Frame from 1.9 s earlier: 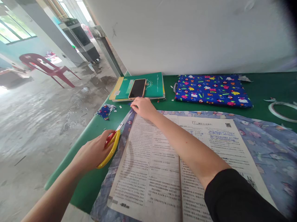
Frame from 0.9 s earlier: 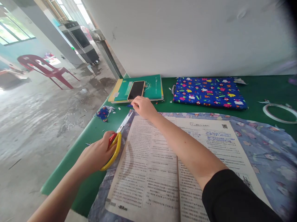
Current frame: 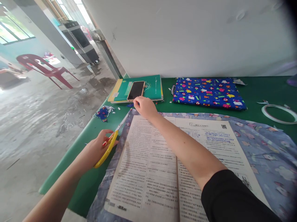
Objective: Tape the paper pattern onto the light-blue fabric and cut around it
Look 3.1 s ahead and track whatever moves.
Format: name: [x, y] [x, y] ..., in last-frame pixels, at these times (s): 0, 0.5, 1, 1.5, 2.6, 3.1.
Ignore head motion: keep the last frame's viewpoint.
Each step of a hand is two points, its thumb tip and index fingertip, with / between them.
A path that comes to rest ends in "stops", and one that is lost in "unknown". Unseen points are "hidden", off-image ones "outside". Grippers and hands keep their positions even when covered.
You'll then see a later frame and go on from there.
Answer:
left hand: [118, 141]/[113, 135] [115, 143]/[111, 137] [117, 141]/[112, 143] [119, 147]/[110, 147] [113, 152]/[103, 149] [115, 148]/[102, 147]
right hand: [136, 101]/[134, 105] [133, 111]/[128, 116] [134, 111]/[129, 115] [135, 111]/[129, 113] [133, 106]/[128, 107] [131, 106]/[127, 107]

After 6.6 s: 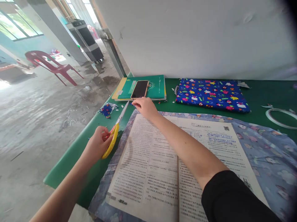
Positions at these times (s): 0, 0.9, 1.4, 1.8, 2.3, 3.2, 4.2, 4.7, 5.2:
red and yellow scissors: [115, 128] [114, 133] [132, 136] [151, 139] [166, 130] [210, 89] [202, 97] stops
right hand: [136, 104]/[132, 106] [146, 93]/[143, 93] [186, 123]/[179, 123] [151, 193]/[148, 166] [169, 158]/[164, 150] [202, 94]/[200, 86] [205, 102]/[206, 105] [257, 135]/[263, 137] [249, 121]/[252, 123]

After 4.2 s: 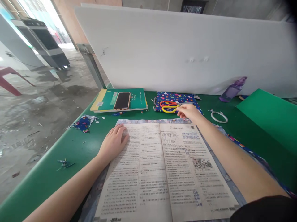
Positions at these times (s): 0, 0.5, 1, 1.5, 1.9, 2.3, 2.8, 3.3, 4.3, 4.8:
open printed booklet (paper pattern): [164, 163] [164, 163] [162, 163] [159, 155] [158, 150] [158, 150] [158, 150] [158, 151] [162, 151] [161, 151]
light-blue patterned fabric: [182, 169] [181, 171] [180, 171] [177, 165] [176, 162] [175, 162] [177, 159] stops
left hand: [127, 135]/[126, 130] [127, 133]/[127, 122] [130, 133]/[126, 119] [129, 130]/[125, 118] [129, 126]/[125, 114] [129, 124]/[126, 114] [129, 124]/[126, 114] [122, 123]/[122, 118] [116, 126]/[120, 120] [119, 128]/[119, 121]
right hand: [177, 109]/[178, 111] [209, 129]/[212, 130] [204, 121]/[205, 122] [208, 111]/[208, 109] [206, 107]/[205, 106] [205, 109]/[204, 107] [188, 121]/[185, 119] [184, 123]/[185, 118] [183, 127]/[187, 119] [184, 126]/[187, 119]

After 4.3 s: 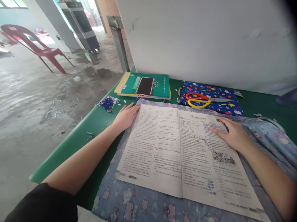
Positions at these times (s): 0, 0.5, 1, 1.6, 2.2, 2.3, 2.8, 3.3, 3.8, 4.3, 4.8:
open printed booklet (paper pattern): [181, 148] [179, 148] [179, 147] [169, 143] [175, 144] [176, 144] [181, 147] [182, 150] stops
left hand: [136, 112]/[141, 106] [139, 115]/[139, 107] [145, 146]/[141, 127] [135, 136]/[134, 119] [140, 142]/[141, 125] [139, 141]/[141, 124] [140, 143]/[141, 124] [141, 146]/[140, 126] [141, 149]/[140, 129] [152, 114]/[150, 107] [150, 113]/[150, 106]
right hand: [211, 128]/[218, 119] [213, 127]/[218, 119] [215, 128]/[220, 119] [209, 128]/[215, 119] [212, 127]/[216, 121] [212, 127]/[216, 121] [221, 129]/[220, 121] [221, 130]/[219, 121] [220, 130]/[218, 121] [215, 126]/[218, 121] [216, 125]/[218, 115]

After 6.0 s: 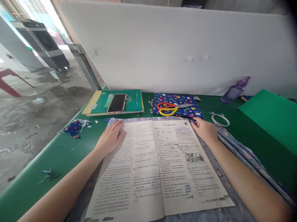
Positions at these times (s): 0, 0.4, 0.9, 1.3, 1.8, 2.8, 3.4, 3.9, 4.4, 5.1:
light-blue patterned fabric: [175, 168] [175, 169] [173, 163] [171, 164] stops
left hand: [125, 131]/[124, 123] [124, 132]/[123, 123] [122, 128]/[123, 122] [115, 124]/[118, 121] [119, 129]/[120, 121] [121, 129]/[118, 120] [95, 117]/[102, 116] [81, 117]/[98, 113] [121, 129]/[124, 122] [124, 129]/[124, 123]
right hand: [193, 123]/[193, 120] [194, 118]/[193, 117] [191, 120]/[191, 117] [186, 124]/[185, 123] [186, 124]/[184, 123] [185, 125]/[184, 121] [185, 125]/[184, 120] [185, 125]/[183, 123] [185, 125]/[183, 124] [200, 115]/[198, 112]

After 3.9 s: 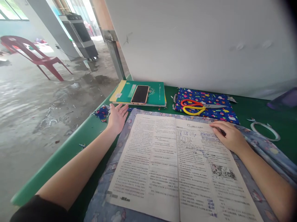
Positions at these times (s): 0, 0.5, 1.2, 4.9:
white tape roll: [265, 131] [265, 131] [265, 131] [189, 127]
left hand: [110, 103]/[123, 102] [145, 121]/[147, 114] [146, 122]/[145, 115] unknown
right hand: [215, 129]/[211, 126] [214, 129]/[210, 127] [239, 120]/[235, 116] [194, 136]/[190, 134]

